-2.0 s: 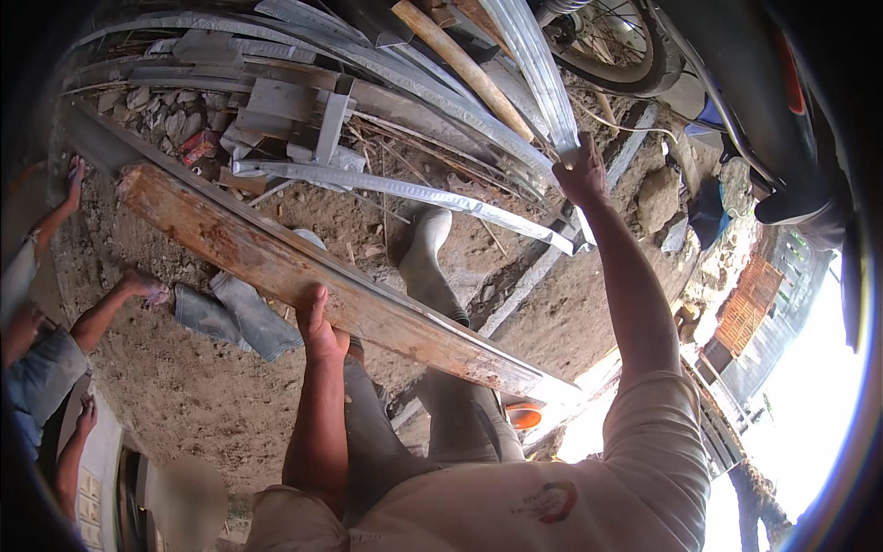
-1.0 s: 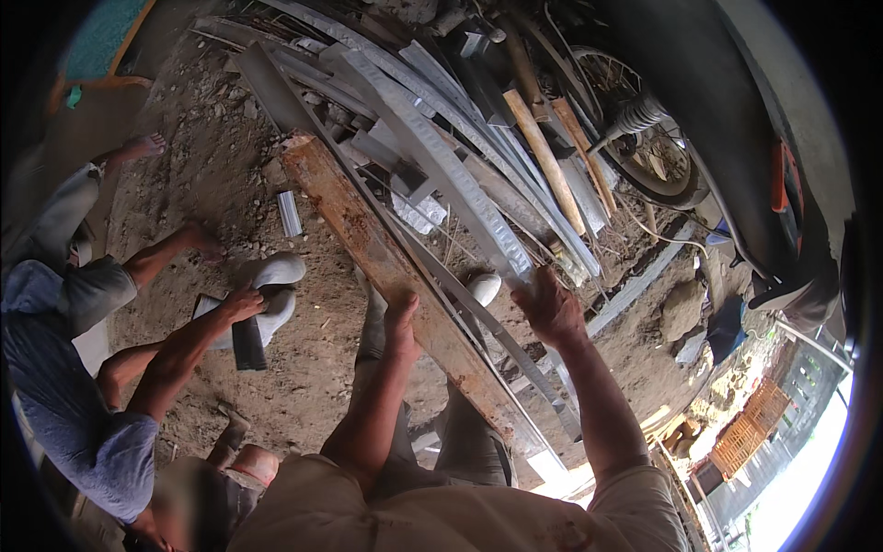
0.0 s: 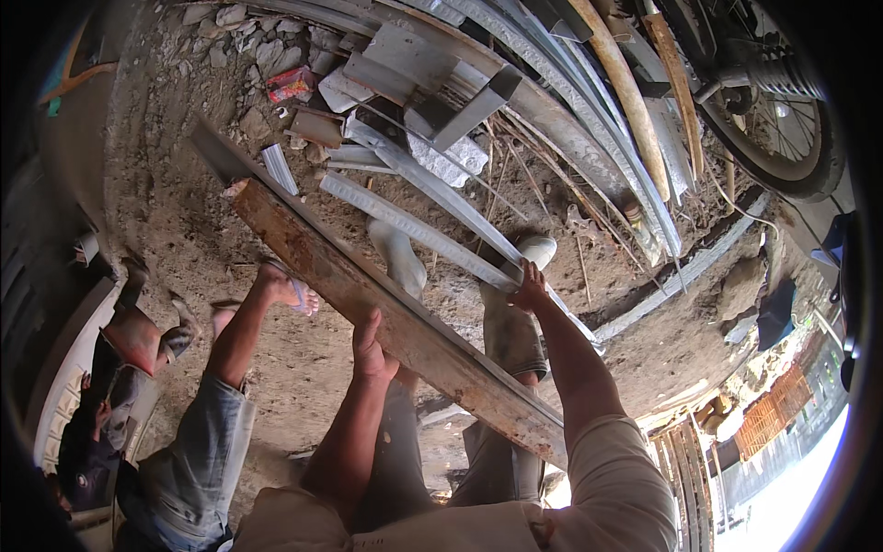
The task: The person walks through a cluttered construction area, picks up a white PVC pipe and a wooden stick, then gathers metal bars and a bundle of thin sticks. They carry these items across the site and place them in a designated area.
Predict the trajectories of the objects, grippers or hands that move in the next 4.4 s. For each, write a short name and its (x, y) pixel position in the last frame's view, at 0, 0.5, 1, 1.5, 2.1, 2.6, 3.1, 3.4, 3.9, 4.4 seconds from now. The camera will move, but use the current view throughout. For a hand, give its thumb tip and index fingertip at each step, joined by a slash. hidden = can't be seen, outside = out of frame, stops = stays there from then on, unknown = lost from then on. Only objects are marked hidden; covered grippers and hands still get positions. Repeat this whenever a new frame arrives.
rusty plank and metal channel bundle: (379, 310) (386, 309) (388, 272) (364, 253) (336, 272) (348, 269) outside hidden hidden outside
silver metal channel: (462, 211) (449, 215) (448, 211) (423, 247) (406, 260) (409, 251) outside hidden hidden outside
silver metal channel: (453, 250) (455, 240) (330, 397) (337, 322) (318, 341) (266, 375) hidden hidden hidden outside
left hand: (372, 312)/(385, 295) (383, 310)/(384, 291) (412, 294)/(416, 260) (412, 272)/(428, 255) (376, 328)/(400, 276) (391, 351)/(422, 292) outside/(341, 505) unknown
right hand: (505, 302)/(525, 256) (527, 317)/(539, 292) (505, 363)/(545, 314) (476, 393)/(509, 332) (448, 403)/(484, 327) (463, 404)/(482, 293) outside unknown

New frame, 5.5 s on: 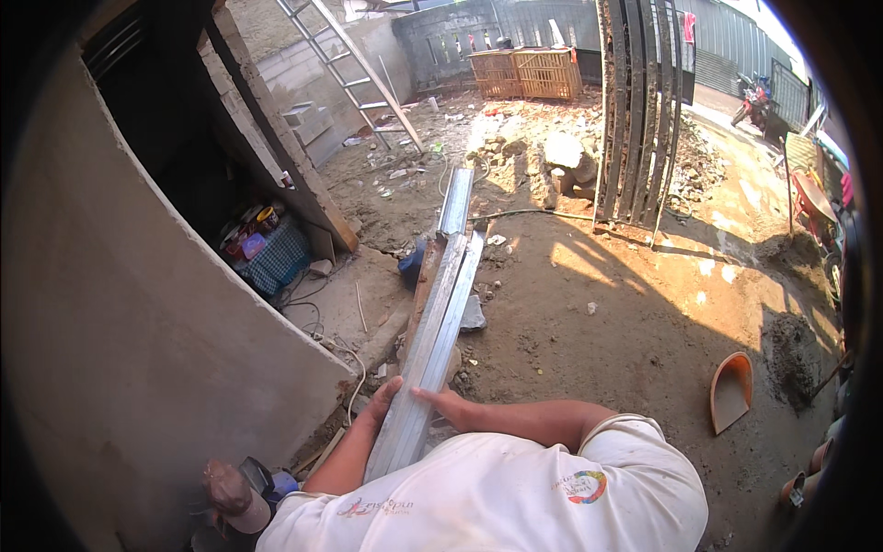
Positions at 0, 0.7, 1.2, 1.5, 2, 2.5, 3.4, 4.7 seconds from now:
rusty plank and metal channel bundle: (410, 338) (491, 212) (519, 159) (504, 135) (477, 124) (456, 113) (449, 93) (417, 81)
silver metal channel: (437, 362) (513, 225) (528, 173) (517, 144) (490, 129) (466, 116) (457, 96) (424, 81)
silver metal channel: (419, 352) (500, 219) (519, 168) (508, 142) (482, 128) (460, 115) (452, 95) (420, 81)
left hand: (397, 374)/(420, 378) (490, 219)/(489, 225) (518, 162)/(521, 176) (505, 134)/(508, 147) (477, 122)/(476, 132) (457, 113)/(460, 120) (447, 91)/(449, 100) (418, 78)/(419, 84)
right hand: (415, 390)/(419, 382) (502, 223)/(499, 231) (524, 164)/(525, 176) (513, 139)/(511, 151) (485, 125)/(485, 137) (462, 113)/(460, 122) (452, 95)/(451, 104) (421, 80)/(422, 87)

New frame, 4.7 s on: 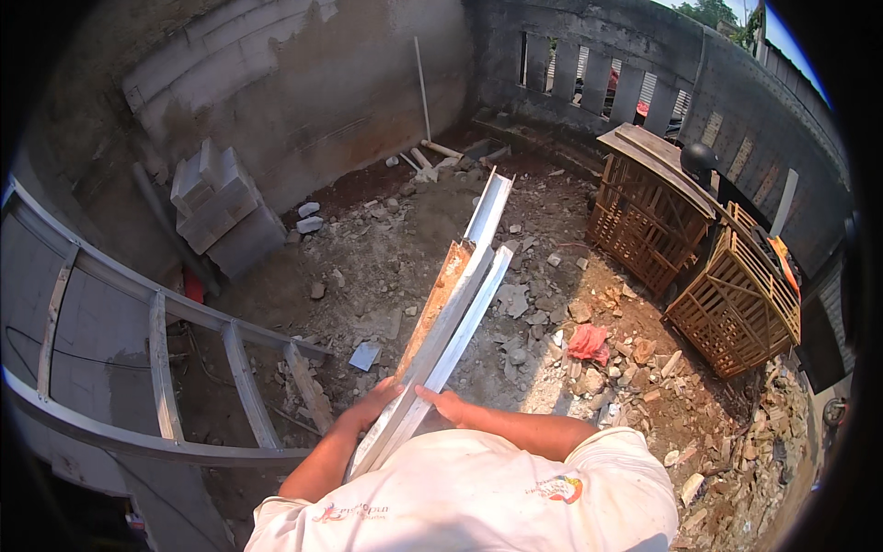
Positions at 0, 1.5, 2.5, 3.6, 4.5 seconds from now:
rusty plank and metal channel bundle: (406, 362) (383, 164) (355, 130) (364, 132) (370, 151)
silver metal channel: (432, 382) (398, 176) (360, 140) (366, 145) (370, 164)
silver metal channel: (415, 375) (390, 186) (354, 147) (363, 143) (363, 161)
left hand: (401, 387)/(406, 382) (388, 166)/(384, 178) (360, 131)/(359, 140) (365, 141)/(364, 148) (359, 174)/(358, 171)
right hand: (416, 389)/(413, 395) (397, 174)/(395, 191) (367, 136)/(363, 149) (370, 149)/(367, 158) (366, 168)/(373, 176)

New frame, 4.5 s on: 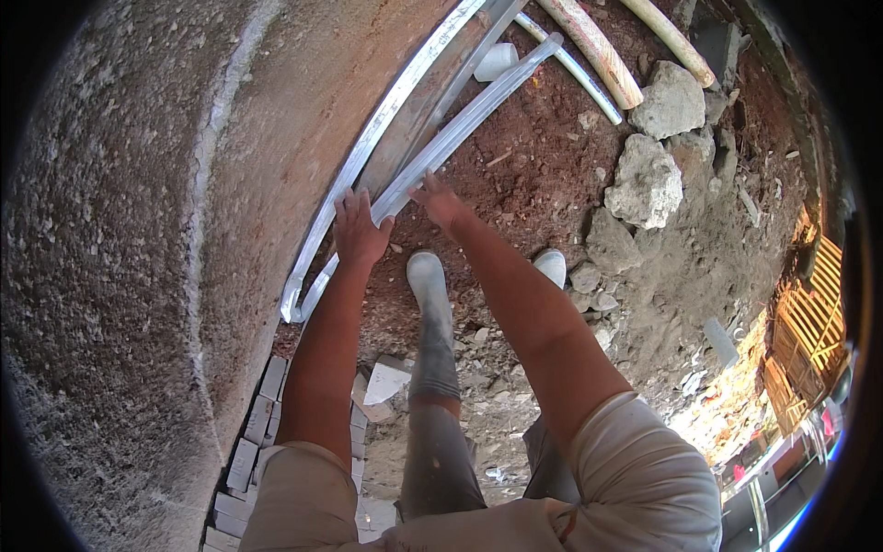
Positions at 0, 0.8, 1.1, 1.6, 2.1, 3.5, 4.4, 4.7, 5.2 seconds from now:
rusty plank and metal channel bundle: (403, 131) (508, 186) (508, 186) hidden hidden hidden hidden hidden hidden
silver metal channel: (421, 166) (496, 259) (496, 259) hidden hidden hidden hidden hidden hidden
silver metal channel: (362, 149) (487, 363) (487, 363) hidden hidden hidden hidden hidden hidden
left hand: (389, 218)/(361, 187) (303, 356)/(302, 314) (465, 320)/(456, 249) (642, 459)/(642, 430) (715, 450)/(716, 432) (704, 459)/(704, 454) (648, 505)/(650, 499) (642, 501)/(642, 497) (611, 523)/(612, 519)
right hand: (406, 187)/(432, 169) (606, 467)/(621, 456) (509, 501)/(521, 494) (573, 504)/(567, 496) (584, 524)/(574, 520) (616, 512)/(605, 514) (584, 525)/(575, 525) (579, 530)/(572, 528) (558, 531)/(551, 529)

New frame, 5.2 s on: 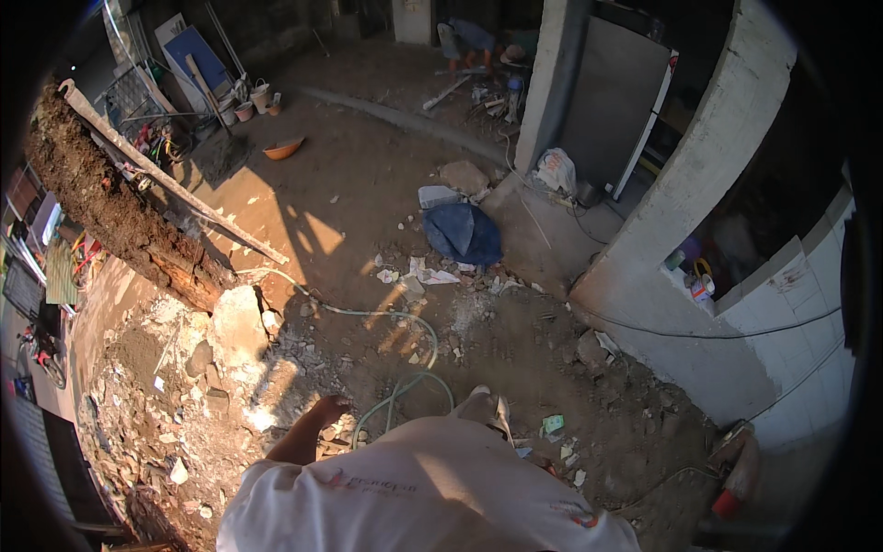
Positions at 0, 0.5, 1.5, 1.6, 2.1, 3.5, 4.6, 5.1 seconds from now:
left hand: (351, 408)/(348, 402) (370, 383)/(365, 379) (299, 261)/(297, 265) (295, 260)/(294, 260) (290, 215)/(288, 219) (290, 123)/(291, 125) (313, 82)/(314, 85) (308, 92)/(307, 95)
right hand: (536, 456)/(546, 449) (558, 302)/(566, 294) (434, 214)/(443, 207) (426, 211)/(437, 207) (401, 174)/(411, 172) (366, 123)/(377, 125) (345, 101)/(352, 104) (362, 84)/(369, 86)

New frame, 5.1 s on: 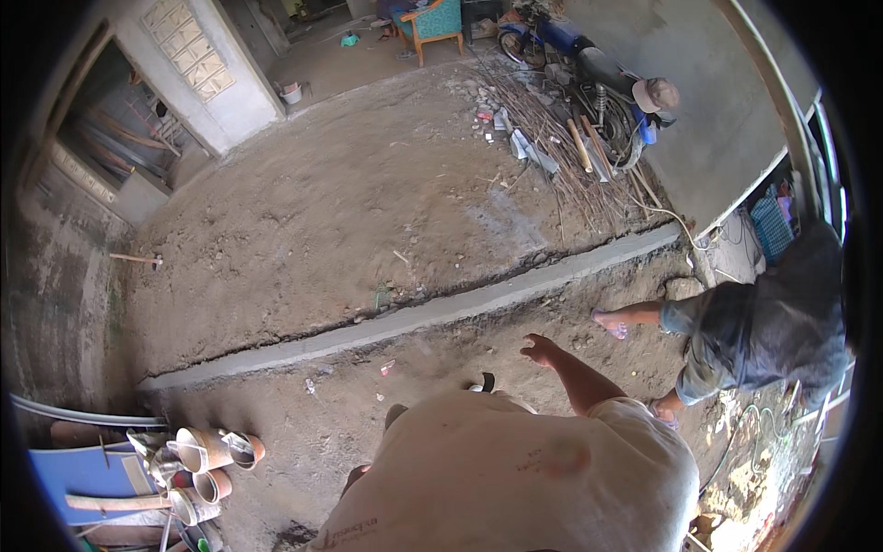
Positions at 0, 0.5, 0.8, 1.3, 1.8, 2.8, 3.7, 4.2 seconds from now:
long thin metal rod: hidden hidden hidden hidden hidden hidden (516, 132) (551, 107)
left hand: (376, 465)/(375, 465) (330, 367)/(329, 367) (349, 277)/(350, 282) (382, 177)/(379, 180) (377, 126)/(376, 132) (491, 90)/(493, 92) (515, 108)/(515, 108) (545, 102)/(544, 101)
right hand: (520, 353)/(525, 338) (481, 335)/(495, 340) (484, 303)/(489, 305) (475, 206)/(480, 215) (460, 158)/(462, 165) (487, 106)/(484, 110) (500, 140)/(497, 145) (504, 142)/(501, 143)

